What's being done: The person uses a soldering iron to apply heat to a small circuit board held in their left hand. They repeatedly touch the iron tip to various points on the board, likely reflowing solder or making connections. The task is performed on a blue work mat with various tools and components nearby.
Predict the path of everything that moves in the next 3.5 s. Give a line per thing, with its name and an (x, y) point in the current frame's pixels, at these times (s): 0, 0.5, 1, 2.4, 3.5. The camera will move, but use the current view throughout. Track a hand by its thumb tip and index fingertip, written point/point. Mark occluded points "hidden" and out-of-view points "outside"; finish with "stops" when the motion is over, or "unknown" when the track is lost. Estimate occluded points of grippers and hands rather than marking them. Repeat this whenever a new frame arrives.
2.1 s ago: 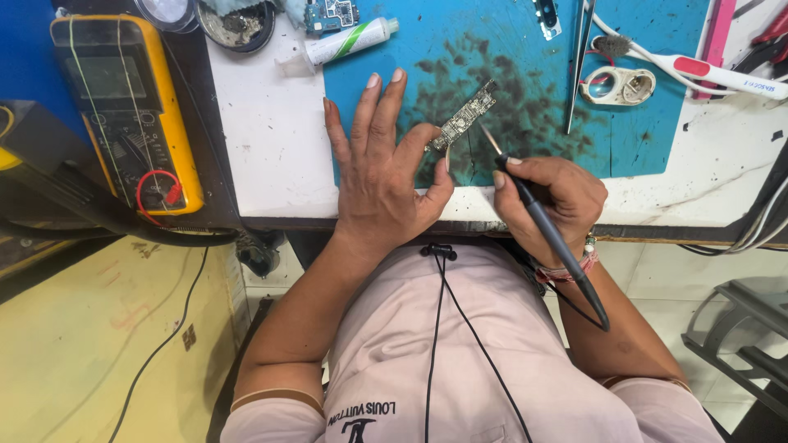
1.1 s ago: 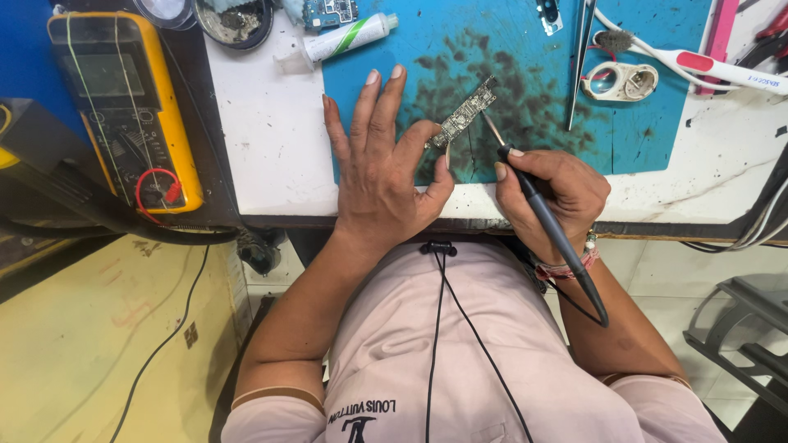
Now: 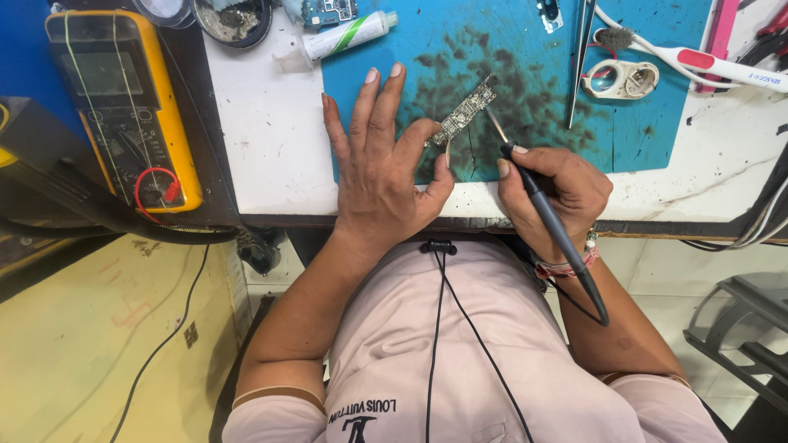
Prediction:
narrow dark circuit board: (464, 112) (464, 112) (464, 111) (440, 129) (463, 124)
dark gray soldering iron: (542, 203) (542, 203) (540, 203) (525, 211) (540, 214)
left hand: (443, 157)/(431, 133) (443, 158)/(431, 132) (443, 157)/(431, 133) (434, 27)/outside (450, 161)/(439, 131)

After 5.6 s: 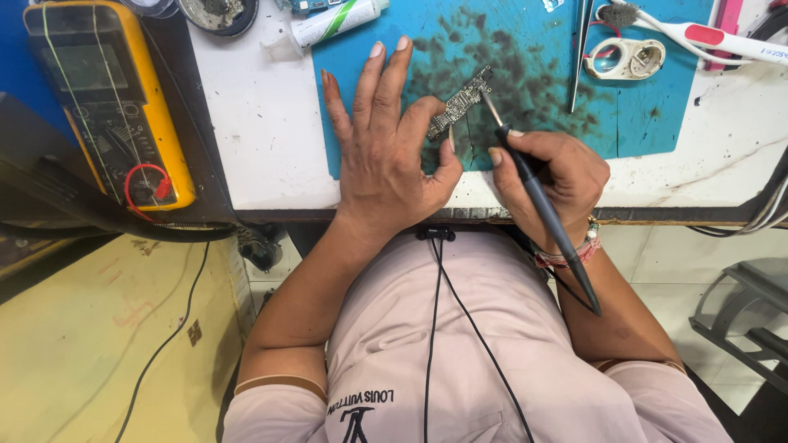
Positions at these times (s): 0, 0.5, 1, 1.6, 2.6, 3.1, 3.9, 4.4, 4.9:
narrow dark circuit board: (459, 103) (460, 103) (461, 101) (461, 108) (446, 85) stops
dark gray soldering iron: (537, 192) (536, 188) (535, 192) (554, 196) (529, 211) stops
right hand: (496, 150)/(518, 137) (493, 149)/(515, 136) (495, 148)/(516, 136) (518, 153)/(535, 145) (488, 168)/(508, 162) stops

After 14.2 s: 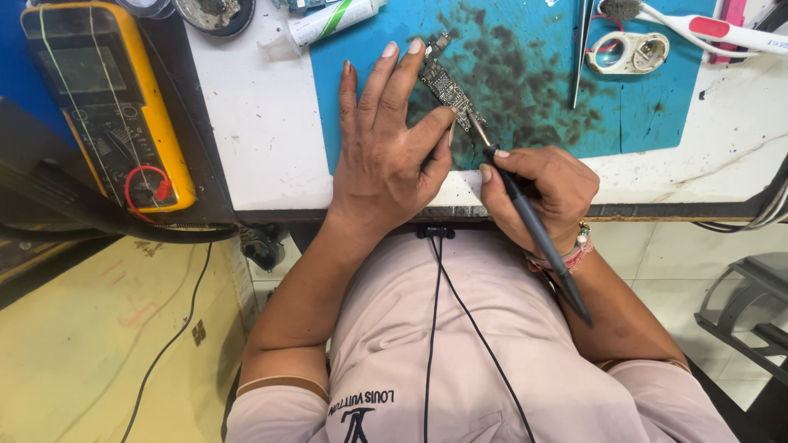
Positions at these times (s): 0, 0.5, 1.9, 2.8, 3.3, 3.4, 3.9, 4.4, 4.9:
narrow dark circuit board: (447, 89) (446, 89) (452, 96) (453, 103) (452, 101) (453, 100) (452, 103) (459, 91) (459, 96)
dark gray soldering iron: (526, 210) (521, 216) (544, 198) hidden hidden hidden (586, 111) (537, 195) (529, 203)
left hand: (444, 134)/(447, 116) (444, 134)/(448, 115) (477, 147)/(414, 85) (445, 150)/(432, 103) (443, 151)/(434, 108) (445, 149)/(433, 108) (443, 149)/(426, 114) (442, 143)/(422, 118) (442, 143)/(425, 121)
right hand: (484, 166)/(502, 159) (480, 170)/(498, 164) (512, 147)/(530, 137) unknown

